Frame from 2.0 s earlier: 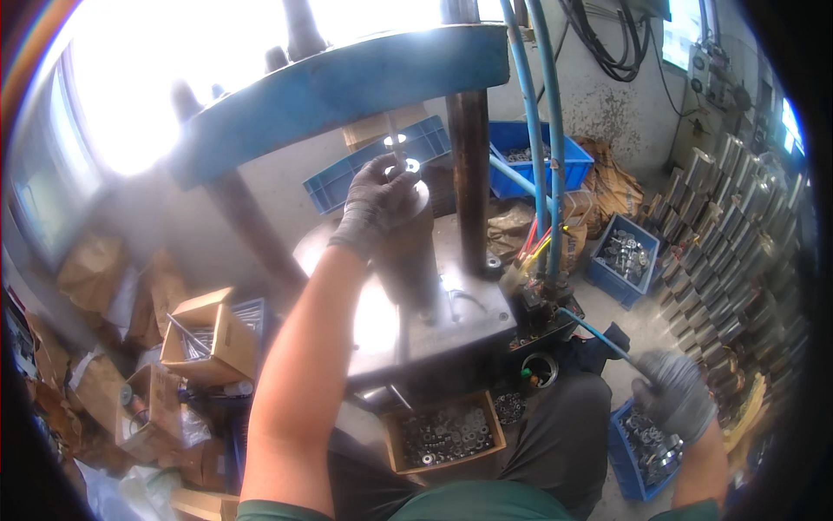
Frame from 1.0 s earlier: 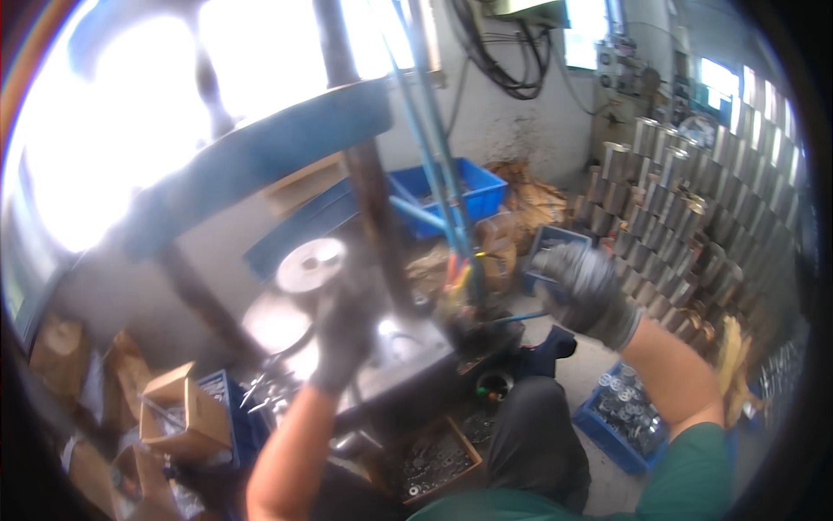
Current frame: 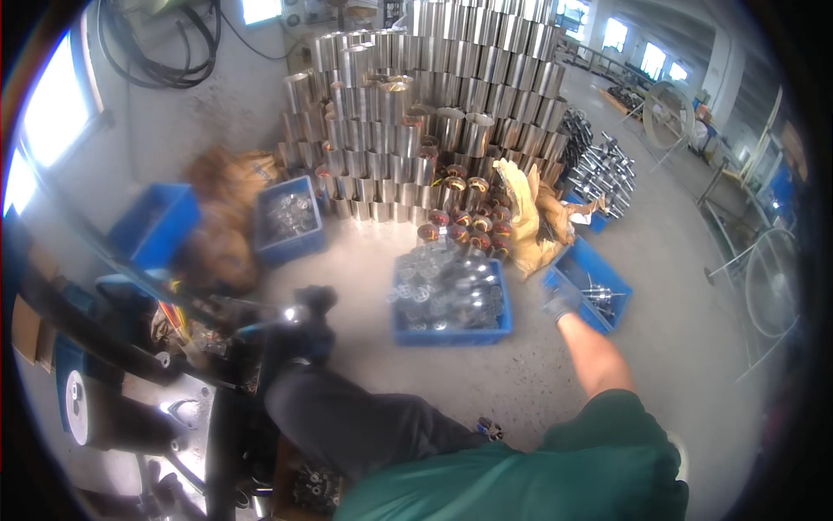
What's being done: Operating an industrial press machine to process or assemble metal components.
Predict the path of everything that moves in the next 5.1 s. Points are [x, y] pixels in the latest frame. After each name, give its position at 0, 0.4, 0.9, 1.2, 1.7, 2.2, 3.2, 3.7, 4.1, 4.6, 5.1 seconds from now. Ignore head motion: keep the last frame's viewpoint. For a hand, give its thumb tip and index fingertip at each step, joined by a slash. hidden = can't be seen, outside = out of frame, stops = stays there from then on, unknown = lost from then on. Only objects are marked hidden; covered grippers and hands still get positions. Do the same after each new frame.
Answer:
blue press lever with metal knob: [260, 324] [260, 324] [260, 324] [260, 324] [260, 324] [260, 324] [245, 344] [250, 341] [251, 340] [275, 340] [282, 340]
steel shaft with bearings: [568, 277] [538, 287] hidden hidden hidden hidden hidden hidden hidden hidden hidden
steel shaft with bearings: hidden hidden hidden outside outside [168, 510] [182, 503] [39, 386] [42, 371] [38, 370] [39, 362]
left hand: [164, 492]/[152, 479] outside/[130, 519] outside [130, 519]/[131, 517] [145, 515]/[141, 506] [176, 504]/[162, 496] [172, 485]/[168, 484] unknown
right hand: [522, 300]/[524, 297] [474, 323]/[476, 319] [304, 376]/[292, 368] [222, 451]/[206, 445] [181, 450]/[176, 442] [87, 391]/[79, 384] [232, 352]/[222, 335] [282, 377]/[255, 333] [289, 371]/[268, 337] [327, 374]/[306, 354] [343, 375]/[328, 360]

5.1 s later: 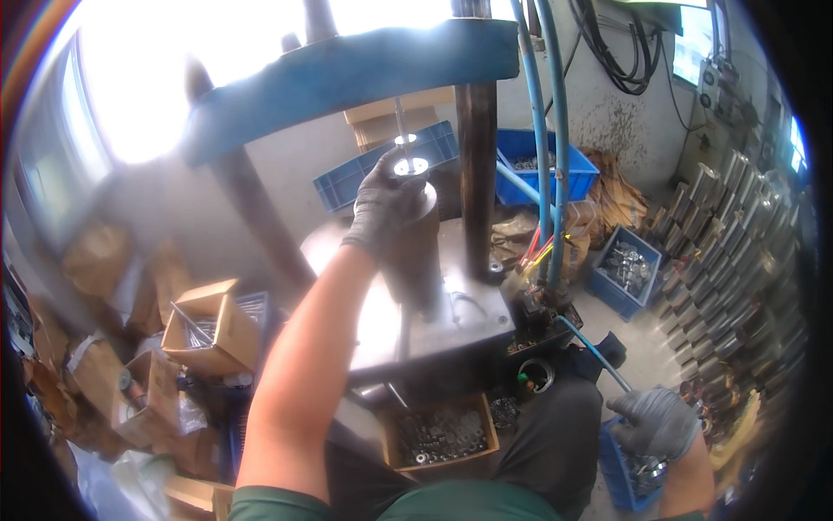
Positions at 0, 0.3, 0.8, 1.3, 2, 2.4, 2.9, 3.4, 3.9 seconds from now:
blue press lever with metal knob: [605, 362] [606, 367] [606, 362] [603, 310] [602, 367] [603, 362] [602, 355] [601, 281] [659, 337]
steel shaft with bearings: [407, 155] [419, 155] [408, 155] [411, 157] [413, 155] [414, 156] [416, 157] [415, 158] [477, 321]
left hand: [429, 181]/[433, 169] [432, 164]/[429, 152] [425, 166]/[419, 152] [425, 174]/[417, 160] [428, 172]/[417, 164] [428, 174]/[418, 164] [431, 173]/[420, 162] [431, 175]/[422, 157] [499, 345]/[497, 308]
right hand: [615, 429]/[616, 409] [618, 441]/[617, 430] [624, 422]/[621, 407] [663, 261]/[662, 238] [619, 439]/[618, 428] [628, 429]/[622, 414] [632, 408]/[627, 391] [645, 190]/[645, 178] [617, 352]/[633, 323]

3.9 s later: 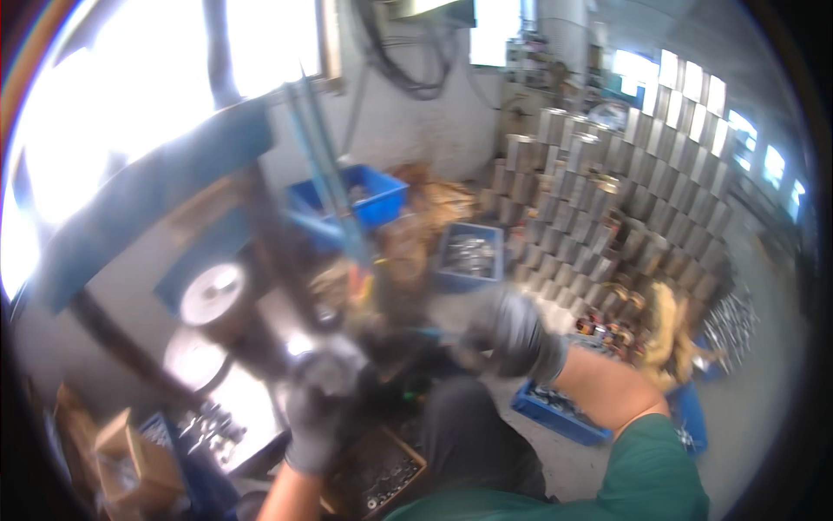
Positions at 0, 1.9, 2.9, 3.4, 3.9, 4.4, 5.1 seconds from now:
blue press lever with metal knob: [440, 333] [370, 406] [370, 406] [370, 406] [430, 350] [440, 344] [432, 340]
steel shaft with bearings: hidden [204, 434] [246, 401] [247, 399] [234, 407] [206, 254] [213, 245]
left hand: [350, 384]/[330, 353] [204, 439]/[194, 425] [258, 399]/[247, 391] [254, 409]/[250, 401] [247, 403]/[242, 396] [223, 255]/[214, 246] [231, 266]/[237, 258]
right hand: [452, 346]/[449, 317] [350, 411]/[340, 396] [258, 298]/[256, 288] [259, 279]/[259, 264] [470, 358]/[463, 333] [479, 369]/[471, 347] [485, 372]/[474, 348]

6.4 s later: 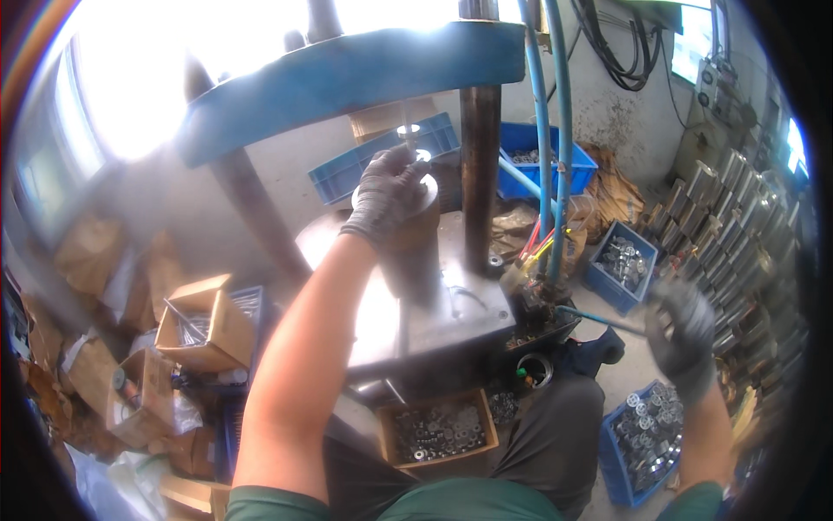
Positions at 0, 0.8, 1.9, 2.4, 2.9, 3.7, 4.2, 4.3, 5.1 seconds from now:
blue press lever with metal knob: [612, 323] [602, 360] [604, 349] [608, 276] [608, 338] stops
steel shaft with bearings: [410, 146] [401, 144] [401, 148] [399, 149] [463, 297] [642, 488] hidden hidden hidden
left hand: [425, 166]/[418, 156] [420, 162]/[413, 158] [421, 164]/[411, 158] [417, 170]/[408, 151] [473, 310]/[481, 292] [507, 411]/[524, 375] [342, 314]/[339, 291] [331, 306]/[328, 290] [299, 328]/[299, 327]
right hand: [656, 308]/[658, 287] [613, 435]/[615, 423] [628, 407]/[623, 388] [630, 190]/[634, 177] [632, 345]/[654, 326] [643, 483]/[644, 484] [649, 457]/[650, 456] [640, 433]/[644, 428] [457, 443]/[454, 439]

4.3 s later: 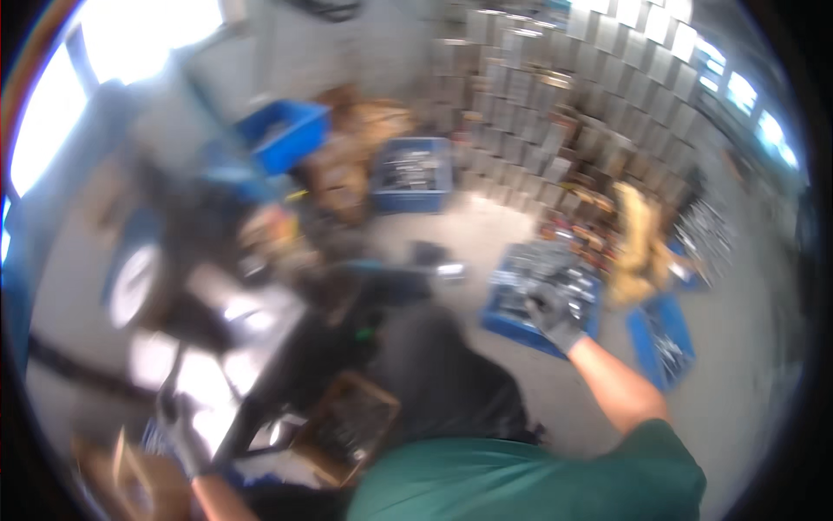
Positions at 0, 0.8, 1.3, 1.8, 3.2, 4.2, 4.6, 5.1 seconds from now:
blue press lever with metal knob: [401, 268] [401, 268] [401, 268] [401, 268] hidden [373, 269] [373, 268] [402, 279]
steel shaft with bearings: hidden [190, 402] [182, 406] [195, 404] [208, 355] [125, 246] [136, 235] [131, 232]
left hand: [182, 396]/[173, 383] [188, 427]/[189, 426] [183, 410]/[182, 407] [174, 393]/[177, 394] [226, 357]/[219, 358] [152, 256]/[138, 236] [160, 253]/[153, 242] [158, 247]/[141, 225]
right hand: [531, 304]/[532, 297] [391, 416]/[387, 413] [391, 413]/[392, 409] [391, 416]/[390, 408] [173, 245]/[172, 231] [419, 296]/[393, 258] [425, 301]/[399, 270] [462, 332]/[457, 310]

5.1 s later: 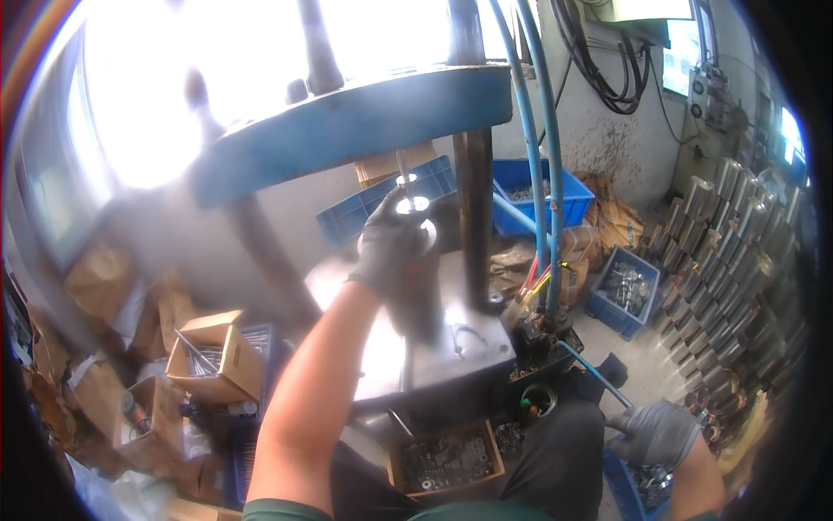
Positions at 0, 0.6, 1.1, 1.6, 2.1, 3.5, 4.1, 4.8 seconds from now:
blue press lever with metal knob: [603, 379] [609, 378] [602, 335] [602, 376] [606, 378] [587, 314] [602, 351] [602, 351]
steel shaft with bearings: [409, 194] [423, 194] [405, 195] [409, 192] [410, 193] [408, 194] [496, 358] hidden
left hand: [426, 224]/[424, 197] [425, 236]/[431, 242] [422, 216]/[415, 206] [426, 206]/[425, 200] [426, 209]/[423, 202] [427, 214]/[421, 193] [507, 362]/[514, 342] [461, 402]/[471, 372]
right hand: [614, 443]/[618, 425] [625, 435]/[623, 417] [641, 294]/[644, 268] [625, 430]/[621, 413] [626, 432]/[620, 414] [618, 221]/[617, 208] [589, 435]/[606, 412] unknown

